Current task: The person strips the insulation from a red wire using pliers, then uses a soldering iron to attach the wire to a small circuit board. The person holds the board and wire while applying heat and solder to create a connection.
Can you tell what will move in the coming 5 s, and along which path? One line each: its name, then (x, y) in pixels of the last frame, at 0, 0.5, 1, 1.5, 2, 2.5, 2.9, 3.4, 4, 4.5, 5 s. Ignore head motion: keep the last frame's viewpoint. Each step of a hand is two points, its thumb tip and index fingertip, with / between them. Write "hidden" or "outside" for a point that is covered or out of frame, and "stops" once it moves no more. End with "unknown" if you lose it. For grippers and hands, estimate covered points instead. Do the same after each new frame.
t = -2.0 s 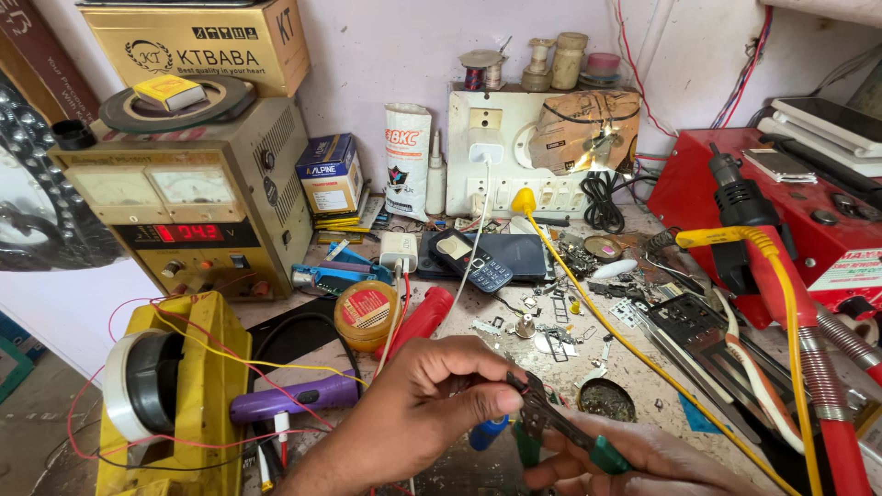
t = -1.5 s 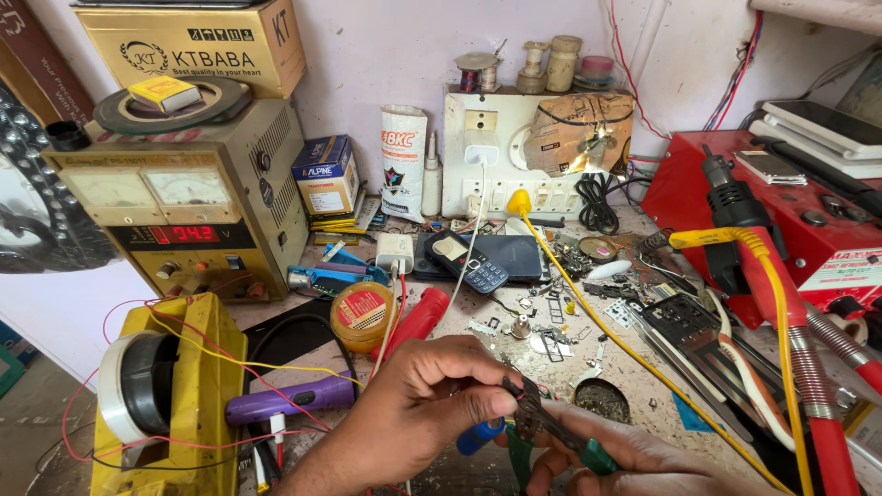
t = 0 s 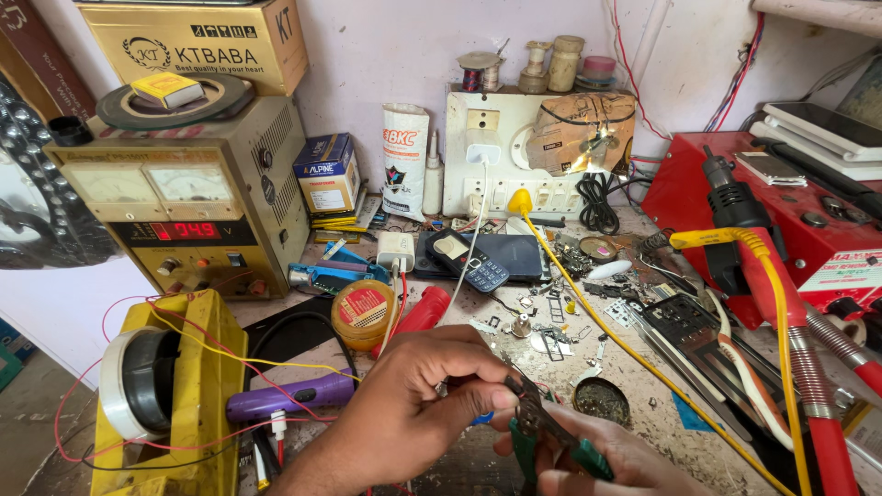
green-handled wire stripper pliers: (540, 420) (538, 425) (545, 424) (559, 408) (559, 394) (606, 376) (615, 396) (658, 397) (662, 395) (630, 387) (647, 372)
blue cylindrical battery: (482, 417) (480, 417) (483, 418) (508, 414) (520, 391) (490, 415) (527, 443) hidden hidden (607, 480) (606, 459)
narrow green circuit board with leads: hidden hidden hidden hidden (553, 417) (553, 412) (560, 422) (567, 432) (561, 434) (559, 424) (556, 425)
left hand: (500, 396)/(507, 391) (494, 393)/(504, 385) (482, 397)/(504, 393) (506, 383)/(505, 344) (514, 371)/(513, 368) (499, 359)/(504, 361) (522, 387)/(523, 388) (533, 425)/(545, 423) (537, 419)/(550, 419) (526, 426)/(507, 414) (529, 422)/(527, 434)
right hand: (545, 480)/(515, 429) (563, 452)/(504, 431) (527, 444)/(520, 424) (552, 433)/(532, 354) (583, 428)/(581, 323) (583, 406)/(575, 378) (556, 425)/(575, 395) (587, 411)/(601, 386) (591, 406)/(603, 383) (575, 423)/(585, 390) (586, 412)/(597, 374)

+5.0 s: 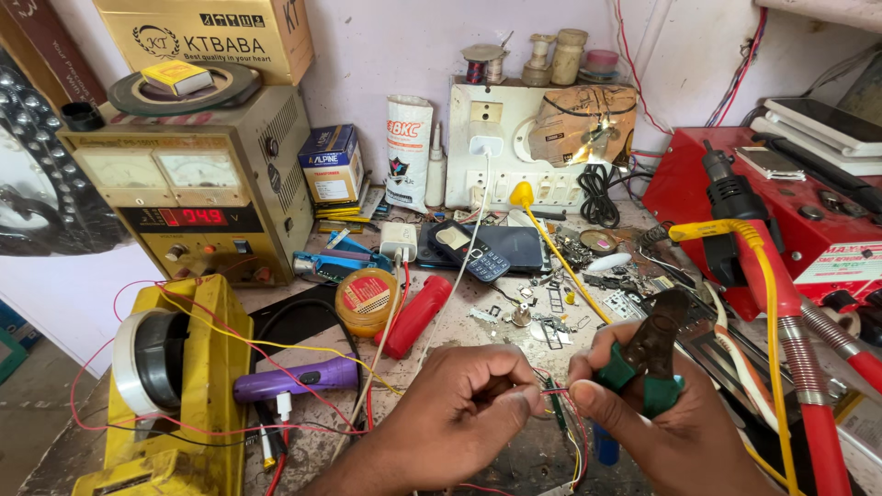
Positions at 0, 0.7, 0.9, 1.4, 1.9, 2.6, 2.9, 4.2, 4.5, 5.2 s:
green-handled wire stripper pliers: (646, 358) (654, 331) (649, 355) (638, 349) (604, 282) (586, 305) (567, 350) (553, 367) stops
blue cylindrical battery: (605, 441) (590, 416) (577, 419) (510, 413) (495, 432) (470, 422) (455, 421) (471, 437) (466, 442) (457, 439)
long thin red wire: (207, 431) (218, 419) (234, 395) (270, 356) (242, 319) (231, 323) (227, 338) (245, 336) stops
long thin black wire: (193, 441) (205, 432) (236, 402) (290, 349) (306, 340) (300, 296) (292, 303) hidden hidden (291, 338)
left hand: (531, 404)/(529, 415) (541, 383)/(539, 367) (529, 363)/(539, 351) (515, 342)/(527, 354) (526, 373)/(542, 359) (495, 356)/(508, 305) (488, 354)/(507, 294) (502, 379)/(534, 315) (503, 382)/(538, 310) (498, 369)/(528, 290)
right hand: (586, 397)/(597, 361) (585, 359)/(600, 339) (575, 382)/(596, 355) (577, 368)/(588, 349) (553, 317)/(563, 296) (562, 326)/(549, 313) (567, 376)/(526, 324) (562, 395)/(541, 325) (563, 401)/(540, 325) (566, 404)/(547, 345)

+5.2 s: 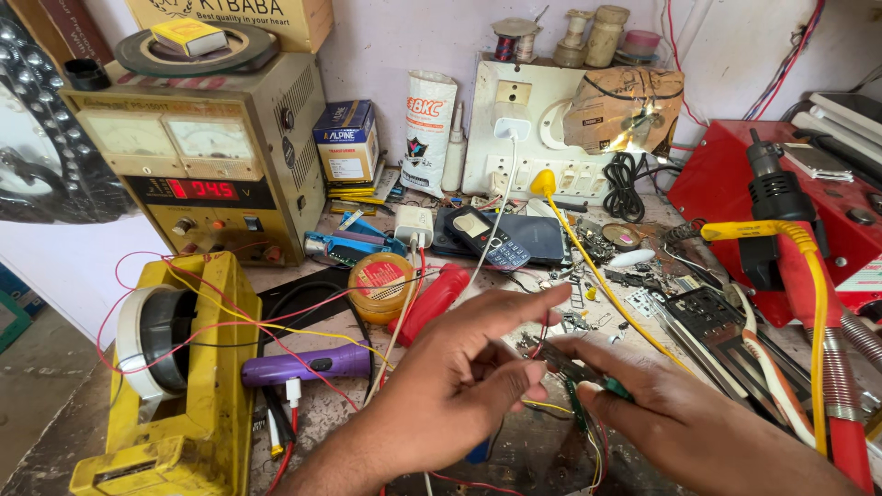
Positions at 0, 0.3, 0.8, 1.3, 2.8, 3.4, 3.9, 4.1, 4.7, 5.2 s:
green-handled wire stripper pliers: (579, 371) (577, 362) (559, 358) (563, 362) (560, 370) (550, 365) stops
blue cylindrical battery: (481, 449) (477, 414) (471, 366) (466, 364) (464, 450) hidden hidden hidden hidden (456, 452)
long thin black wire: (303, 331) (305, 330) (306, 330) (314, 327) (308, 329) (303, 331) (237, 375) (229, 373) (225, 365) (226, 373)
left hand: (527, 375)/(563, 290) (527, 359)/(523, 356) (524, 339)/(526, 337) (523, 341)/(526, 339) (516, 335)/(520, 337) (518, 344)/(517, 349) stops
right hand: (588, 409)/(568, 345) (586, 401)/(562, 336) (569, 397)/(570, 339) (570, 399)/(553, 323) (569, 407)/(552, 330) (573, 409)/(554, 323) (574, 418)/(565, 357) (580, 422)/(557, 344) (575, 424)/(547, 335) (576, 425)/(548, 349)

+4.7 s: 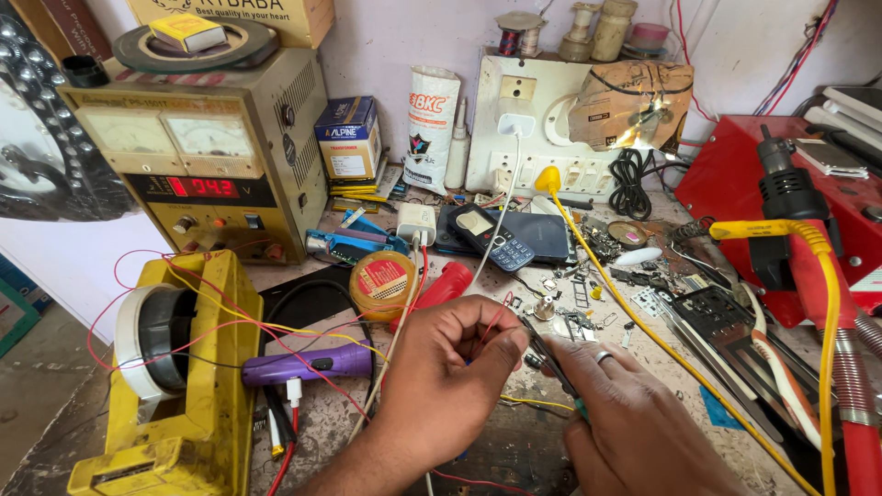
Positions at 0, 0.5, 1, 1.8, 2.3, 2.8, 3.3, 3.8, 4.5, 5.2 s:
green-handled wire stripper pliers: (554, 365) (550, 366) (554, 363) (559, 370) (556, 370) (559, 364) (564, 352) (570, 353) (579, 352) (566, 350)
long thin red wire: (248, 322) (251, 328) (234, 328) stops
long thin black wire: (227, 365) (229, 373) (214, 372) (280, 352) (217, 378) (216, 378) (221, 374) (229, 364) (224, 370) (223, 377)
right hand: (581, 426)/(553, 335) (582, 427)/(554, 349) (579, 416)/(564, 340) (590, 421)/(554, 350) (585, 423)/(565, 382) (591, 415)/(558, 359) (591, 392)/(578, 326) (596, 396)/(580, 318) (611, 393)/(592, 320) (601, 386)/(588, 325)

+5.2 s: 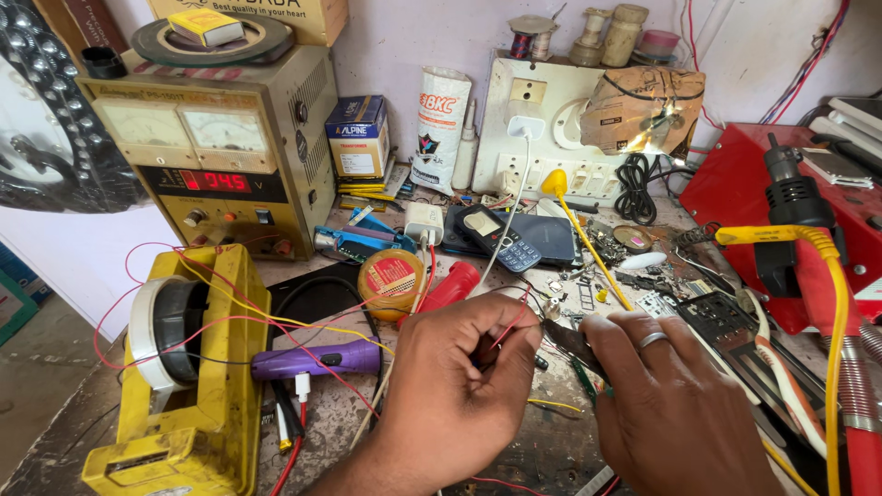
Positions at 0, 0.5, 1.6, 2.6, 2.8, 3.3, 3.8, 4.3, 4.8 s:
green-handled wire stripper pliers: (575, 347) (569, 347) (572, 345) (571, 343) (573, 345) (571, 343) (589, 336) (575, 358) (572, 347)
long thin black wire: (241, 362) (239, 362) (233, 356) (230, 371) (231, 357) (226, 371) (228, 358) (242, 351) (244, 345)
left hand: (531, 336)/(534, 347) (531, 332)/(532, 338) (529, 333)/(532, 344) (525, 333)/(535, 329) (523, 334)/(530, 337) (524, 335)/(532, 332) (520, 328)/(529, 328) (503, 336)/(534, 299) (517, 341)/(533, 298)
right hand: (609, 384)/(598, 322) (602, 387)/(592, 326) (608, 385)/(595, 321) (603, 375)/(594, 316) (608, 384)/(591, 311) (608, 383)/(594, 324) (617, 386)/(588, 297) (597, 391)/(568, 311) (601, 387)/(576, 307)

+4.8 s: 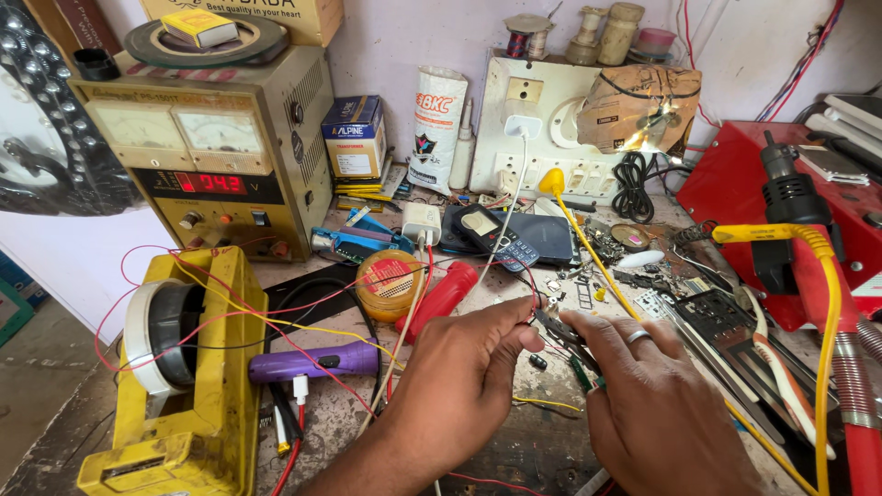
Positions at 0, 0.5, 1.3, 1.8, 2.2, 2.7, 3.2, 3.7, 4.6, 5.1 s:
green-handled wire stripper pliers: (572, 344) (573, 348) (568, 359) (576, 364) (578, 362) (577, 363) (597, 333) (580, 350) (584, 354) (578, 363)
long thin red wire: (248, 313) (248, 317) (254, 320) (247, 317) (250, 319) (250, 311) (249, 320) (254, 329) (245, 376) (248, 380)
long thin black wire: (243, 346) (240, 355) (245, 365) (239, 356) (242, 350) (245, 340) (237, 360) (241, 357) (219, 403) (214, 403)
left hand: (517, 339)/(532, 297) (519, 333)/(532, 317) (497, 359)/(520, 330) (511, 340)/(536, 326) (512, 339)/(538, 322) (526, 334)/(549, 311) (517, 323)/(538, 298) (522, 323)/(543, 309) (531, 320)/(503, 273) (528, 328)/(548, 309)
right hand: (601, 384)/(576, 305) (603, 384)/(592, 327) (598, 400)/(575, 333) (596, 401)/(566, 333) (594, 397)/(579, 362) (596, 400)/(581, 362) (617, 387)/(583, 332) (607, 384)/(568, 307) (600, 383)/(578, 327) (604, 400)/(572, 347)

